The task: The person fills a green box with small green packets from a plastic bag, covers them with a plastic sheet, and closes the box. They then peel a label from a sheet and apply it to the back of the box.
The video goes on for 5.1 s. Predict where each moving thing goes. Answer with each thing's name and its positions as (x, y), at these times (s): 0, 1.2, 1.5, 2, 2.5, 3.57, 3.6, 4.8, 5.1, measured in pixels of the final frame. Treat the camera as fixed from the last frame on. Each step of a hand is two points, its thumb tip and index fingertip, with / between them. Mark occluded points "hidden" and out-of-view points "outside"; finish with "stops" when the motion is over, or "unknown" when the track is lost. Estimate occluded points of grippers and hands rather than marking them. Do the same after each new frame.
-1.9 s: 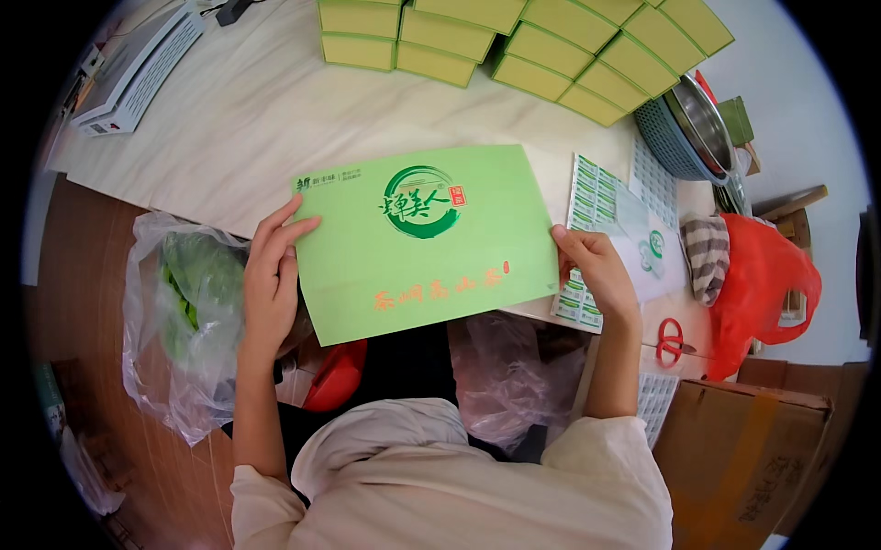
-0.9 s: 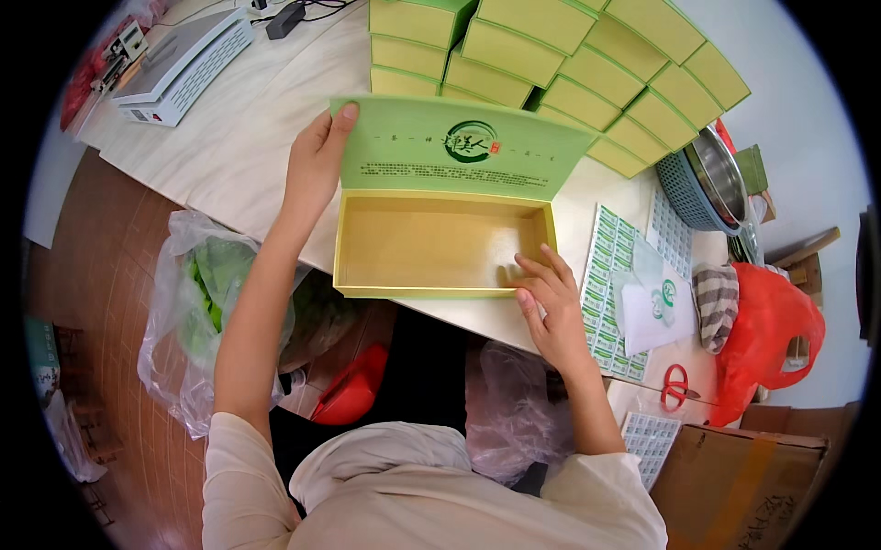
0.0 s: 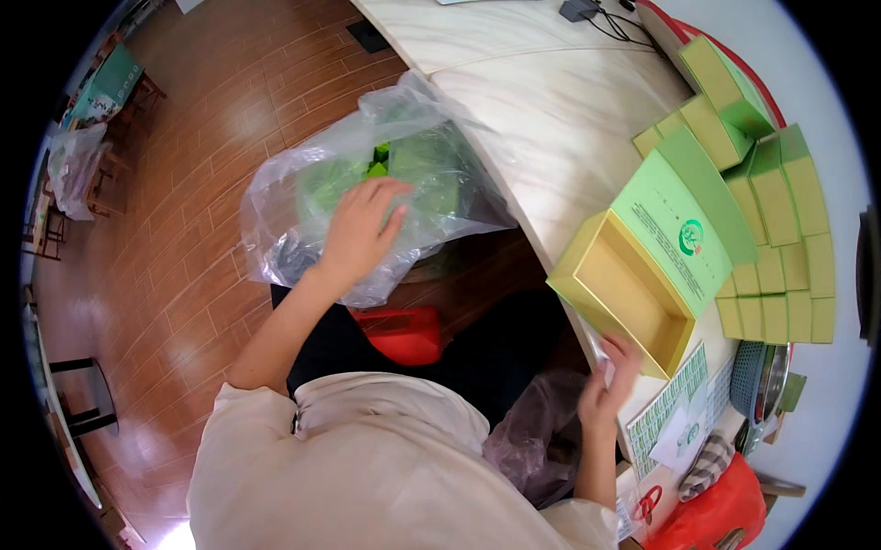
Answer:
clear plastic bag of green packets: (374, 190) (354, 247) (380, 243) (370, 244) stops
bunch of green packets: hidden hidden hidden hidden hidden (367, 285) (366, 284) (387, 288) (346, 288)
left hand: (402, 205)/(402, 185) (294, 188)/(312, 182) (332, 175)/(327, 167) (381, 354)/(399, 296) (353, 345)/(357, 316) (362, 266)/(384, 264) (366, 264)/(384, 260) (409, 326)/(370, 255) (358, 282)/(340, 262)
right hand: (600, 359)/(601, 341) (488, 291)/(481, 303) (508, 264)/(496, 261) (419, 222)/(423, 197) (405, 206)/(410, 176) (381, 321)/(377, 302) (378, 323)/(373, 305) (397, 256)/(388, 253) (398, 250)/(426, 227)

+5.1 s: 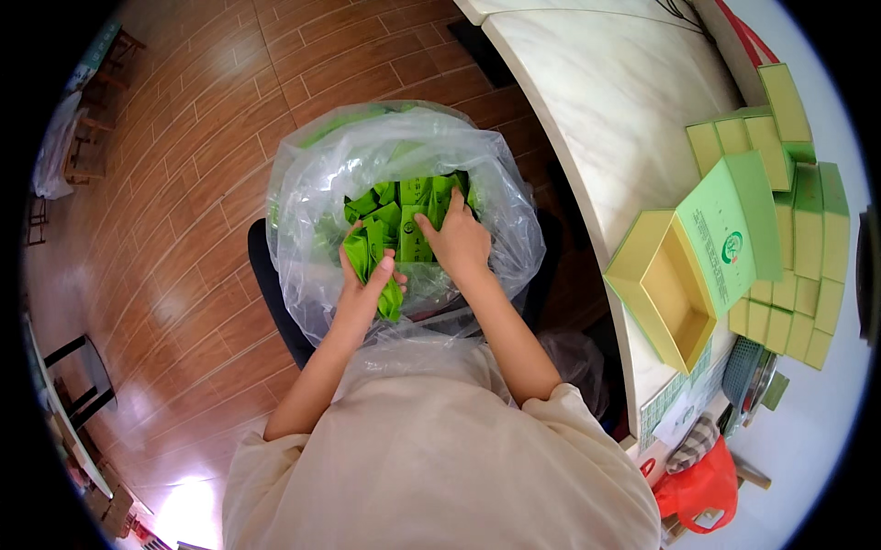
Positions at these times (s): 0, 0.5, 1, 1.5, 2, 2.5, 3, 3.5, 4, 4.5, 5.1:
bunch of green packets: (373, 264) (387, 265) (375, 261) (375, 256) (363, 254) (354, 256) (420, 258) (542, 257) (687, 282) (664, 280) (640, 277)
left hand: (390, 260)/(363, 230) (370, 247)/(395, 241) (383, 242)/(378, 230) (380, 236)/(381, 229) (379, 247)/(321, 224) (360, 248)/(324, 224) (407, 240)/(401, 220) (551, 277)/(540, 194) (702, 273)/(699, 231) (682, 247)/(667, 228) (658, 237)/(681, 207)
right hand: (429, 216)/(460, 191) (421, 300)/(395, 260) (405, 303)/(398, 272) (410, 314)/(402, 304) (405, 287)/(418, 286) (406, 229)/(431, 214) (452, 203)/(436, 206) (559, 246)/(572, 193) (707, 267)/(709, 243) (684, 259)/(672, 245) (650, 253)/(675, 234)

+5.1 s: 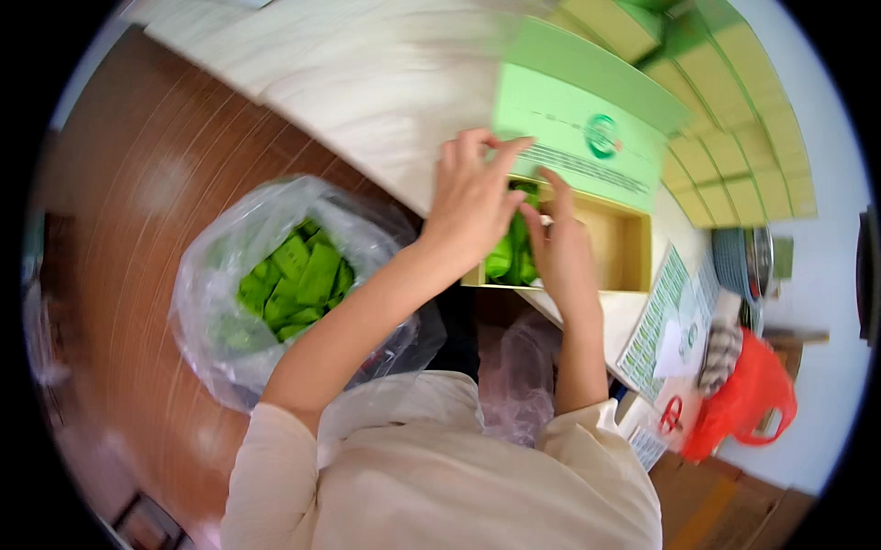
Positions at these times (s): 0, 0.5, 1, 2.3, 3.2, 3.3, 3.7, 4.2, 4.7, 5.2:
bunch of green packets: hidden hidden (293, 319) (298, 352) (292, 346) (290, 346) (282, 347) (329, 299) (619, 230) (568, 255)
left hand: (518, 190)/(524, 145) (340, 311)/(335, 293) (294, 322)/(294, 311) (283, 334)/(294, 319) (286, 333)/(293, 317) (285, 334)/(287, 317) (290, 340)/(259, 321) (351, 295)/(304, 232) (638, 231)/(601, 144) (582, 212)/(557, 185)
right hand: (523, 210)/(545, 175) (337, 286)/(319, 264) (327, 318)/(319, 308) (302, 299)/(292, 275) (325, 306)/(320, 289) (327, 291)/(322, 273) (322, 294)/(323, 286) (354, 227)/(334, 219) (641, 192)/(631, 151) (590, 212)/(575, 197)

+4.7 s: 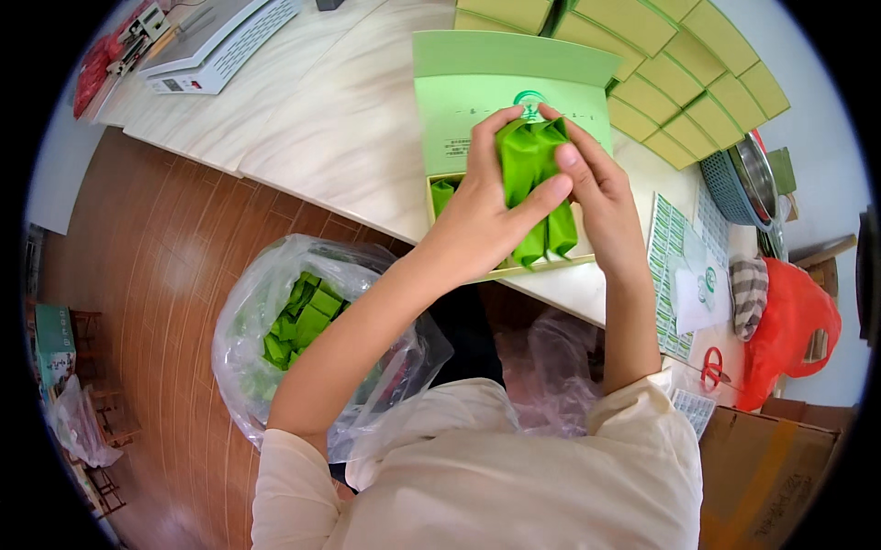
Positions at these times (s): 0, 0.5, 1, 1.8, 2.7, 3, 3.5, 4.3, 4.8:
bunch of green packets: (537, 190) (527, 233) (502, 215) stops
bunch of green packets: hidden hidden hidden hidden (301, 341) (297, 386) (311, 387) (320, 384) (324, 371)
left hand: (565, 184)/(512, 118) (528, 188)/(501, 172) (491, 182)/(478, 151) (379, 301)/(382, 275) (303, 361)/(277, 356) (285, 374)/(288, 365) (293, 373)/(293, 368) (295, 371)/(299, 367) (303, 366)/(304, 356)
right hand: (558, 146)/(542, 112) (540, 185)/(527, 177) (542, 190)/(552, 169) (528, 178)/(524, 170) (316, 352)/(303, 325) (328, 339)/(318, 320) (325, 347)/(325, 325) (326, 330)/(318, 326) (326, 352)/(327, 354)

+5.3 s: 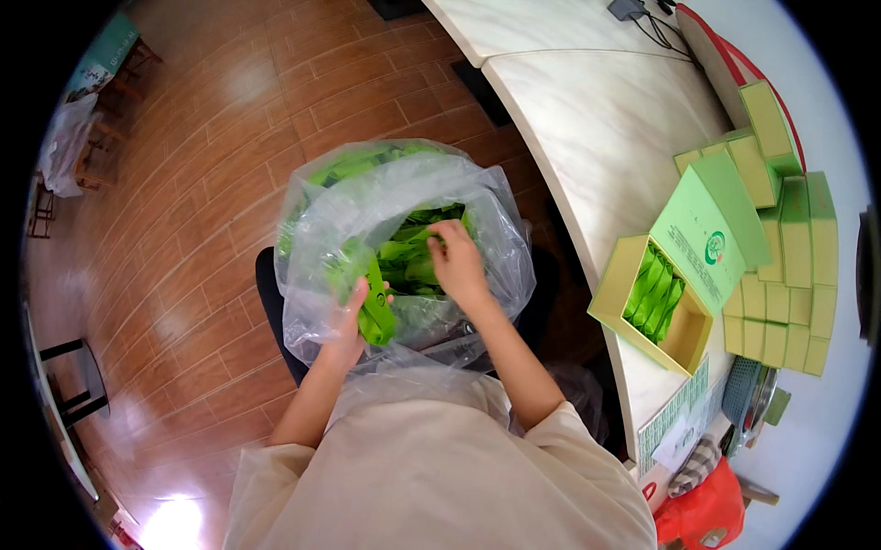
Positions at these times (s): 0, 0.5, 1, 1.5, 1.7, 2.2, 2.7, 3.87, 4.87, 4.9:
bunch of green packets: (370, 296) (526, 284) (720, 318) (678, 332) (679, 331) (671, 309) stops
bunch of green packets: hidden hidden hidden hidden hidden hidden hidden (404, 284) (383, 300) (385, 300)
left hand: (360, 280)/(372, 272) (545, 291)/(526, 229) (733, 319)/(722, 267) (702, 305)/(687, 281) (696, 305)/(685, 281) (680, 269)/(682, 247) (520, 298)/(528, 281) (368, 241)/(405, 233) (381, 269)/(388, 267) (382, 269)/(390, 268)
right hand: (431, 240)/(432, 226) (565, 245)/(579, 222) (742, 304)/(742, 277) (699, 310)/(689, 294) (695, 312)/(693, 296) (696, 310)/(688, 312) (713, 313)/(711, 300) (471, 316)/(463, 311) (424, 282)/(428, 261) (424, 282)/(427, 263)

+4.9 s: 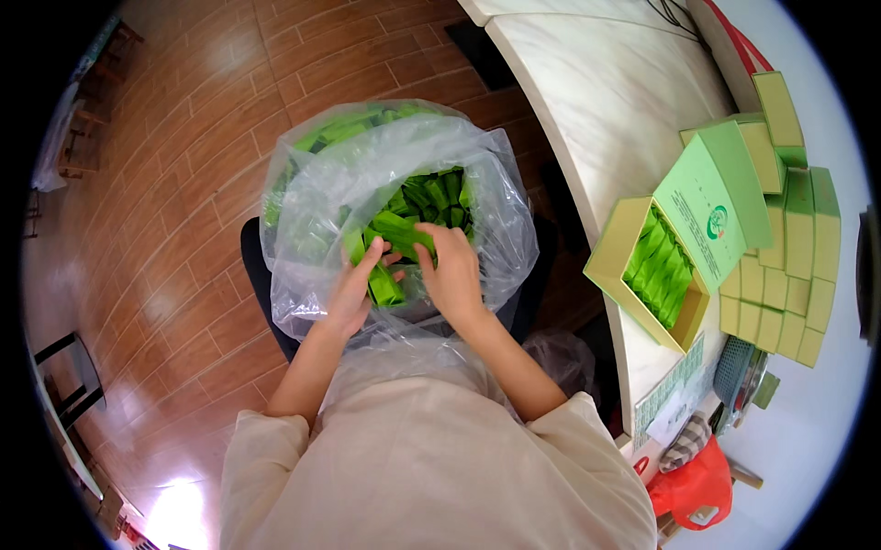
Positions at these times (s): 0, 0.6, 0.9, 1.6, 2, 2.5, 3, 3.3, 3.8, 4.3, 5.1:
bunch of green packets: (377, 269) (369, 261) (361, 265) (589, 283) (746, 334) (695, 322) (693, 322) (688, 321) (686, 307) stops
left hand: (374, 237)/(383, 235) (365, 239)/(376, 236) (352, 238)/(364, 233) (615, 307)/(595, 202) (747, 336)/(755, 276) (708, 303)/(696, 269) (703, 301)/(697, 275) (700, 299)/(696, 273) (698, 283)/(710, 256) (637, 307)/(623, 228) (379, 240)/(382, 226)
right hand: (419, 250)/(423, 230) (380, 182)/(392, 179) (396, 192)/(406, 183) (611, 282)/(621, 246) (755, 322)/(761, 295) (718, 298)/(702, 287) (720, 307)/(700, 300) (715, 299)/(699, 289) (699, 308)/(707, 304) (693, 286)/(694, 284) (427, 181)/(417, 190)

